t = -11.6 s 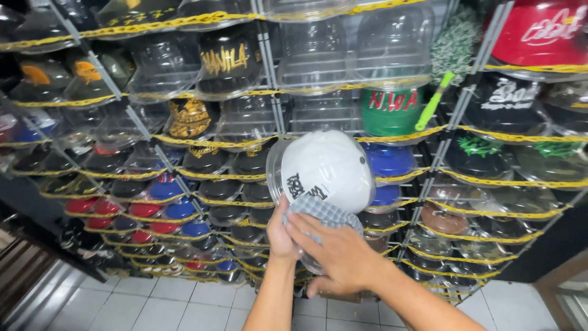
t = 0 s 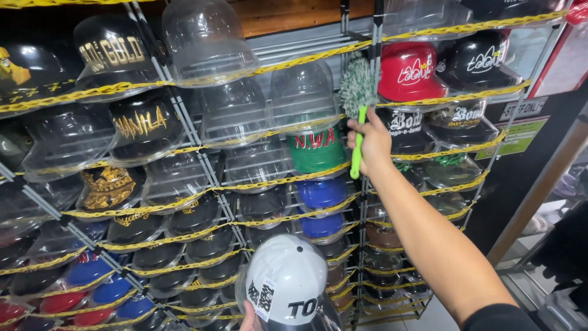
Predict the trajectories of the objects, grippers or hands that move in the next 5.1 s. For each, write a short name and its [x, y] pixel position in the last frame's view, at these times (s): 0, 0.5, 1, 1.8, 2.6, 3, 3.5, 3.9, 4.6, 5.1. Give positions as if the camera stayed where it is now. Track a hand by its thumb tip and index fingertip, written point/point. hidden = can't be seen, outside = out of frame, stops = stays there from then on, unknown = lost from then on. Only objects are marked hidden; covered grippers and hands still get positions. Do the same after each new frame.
white TOYO cap in clear case: hidden hidden [265, 287] [236, 249] [222, 245] [184, 200] [292, 64] [313, 44] [313, 17] [315, 13]
blue checkered cloth: hidden hidden hidden [257, 309] [236, 317] [220, 284] [238, 159] [291, 146] [289, 133] [299, 144]
duster with green handle: [362, 109] [343, 112] stops
right hand: [357, 124]/[370, 111] [337, 120]/[348, 108] [372, 153]/[369, 158] [265, 236]/[278, 246] [265, 246]/[266, 247] [238, 236]/[245, 200] [347, 92]/[339, 88] [357, 50]/[352, 58] [341, 17]/[341, 32] [352, 20]/[347, 48]

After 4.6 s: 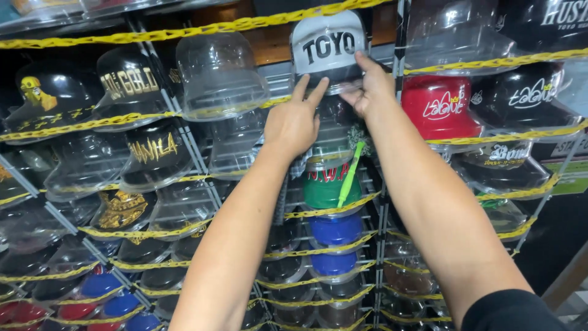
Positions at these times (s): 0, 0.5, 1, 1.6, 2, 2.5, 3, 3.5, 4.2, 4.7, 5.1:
white TOYO cap in clear case: [329, 51] [334, 43] [343, 45] [332, 95] stops
blue checkered cloth: [296, 170] [305, 182] [315, 178] [289, 173] [265, 188] [265, 269] outside outside outside [241, 322] [253, 329]
empty clear plastic cap case: [221, 75] [221, 75] [221, 75] [220, 76] [223, 79] [245, 139] [220, 278] [210, 258] [217, 263] [227, 257] [202, 283]
left hand: [316, 116]/[325, 80] [319, 115]/[322, 79] [326, 100]/[329, 71] [223, 103]/[232, 120] [216, 115]/[220, 118] [229, 217]/[229, 205] [158, 297]/[177, 283] [165, 300]/[176, 287] [171, 302]/[181, 286] [191, 298]/[198, 284] outside/[171, 326]
right hand: [356, 53]/[358, 67] [367, 57]/[364, 82] [350, 103]/[368, 87] [355, 111]/[360, 115] [330, 124]/[331, 130] [285, 155]/[282, 145] [258, 270]/[252, 262] outside/[203, 325] outside/[247, 314] [265, 312]/[264, 310] [294, 304]/[294, 307]

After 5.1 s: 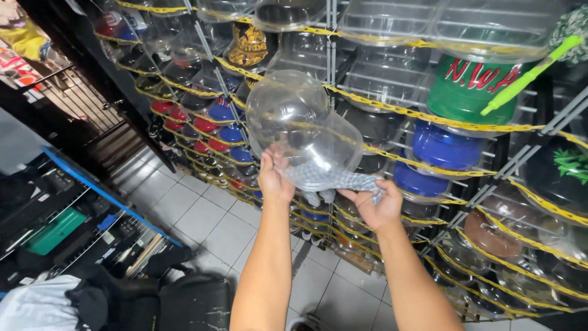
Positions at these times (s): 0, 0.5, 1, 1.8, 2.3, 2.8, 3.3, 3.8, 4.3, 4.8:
blue checkered cloth: [331, 181] [336, 193] [353, 191] [403, 180] [415, 175] [436, 175] [426, 207] [415, 206] [420, 209] [407, 220]
empty clear plastic cap case: [301, 131] [350, 124] [367, 129] [362, 129] [371, 157] [385, 165] [392, 188] [407, 180] [393, 180] [387, 185]
left hand: [264, 151]/[272, 149] [306, 135]/[316, 131] [324, 136]/[335, 129] [327, 133]/[334, 118] [346, 146]/[351, 129] [370, 155]/[381, 146] [381, 182]/[391, 184] [369, 155]/[390, 138] [374, 124]/[383, 121] [361, 136]/[364, 145]
right hand: [374, 181]/[373, 182] [367, 190]/[380, 170] [389, 191]/[389, 185] [388, 192]/[405, 157] [369, 178]/[379, 154] [394, 175]/[420, 133] [426, 152]/[426, 126] [474, 164]/[456, 154] [461, 166]/[457, 160] [445, 173]/[446, 161]

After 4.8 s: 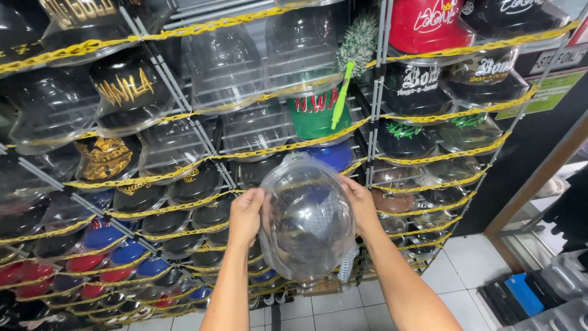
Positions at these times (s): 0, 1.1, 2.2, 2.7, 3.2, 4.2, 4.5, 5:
blue checkered cloth: [338, 237] [348, 243] [333, 225] [335, 221] [317, 200] [327, 187] [332, 206] [346, 65]
empty clear plastic cap case: [306, 219] [301, 216] [299, 235] [289, 236] [272, 210] [260, 179] [252, 163] outside
left hand: [261, 191]/[269, 197] [254, 190]/[262, 190] [271, 189]/[283, 189] [280, 185]/[288, 187] [268, 158]/[275, 159] [219, 123]/[232, 119] [184, 106]/[189, 102] outside
right hand: [340, 184]/[335, 175] [339, 176]/[338, 178] [333, 189]/[331, 183] [320, 194]/[319, 157] [301, 160]/[294, 146] [318, 139]/[311, 128] [322, 147]/[318, 140] outside

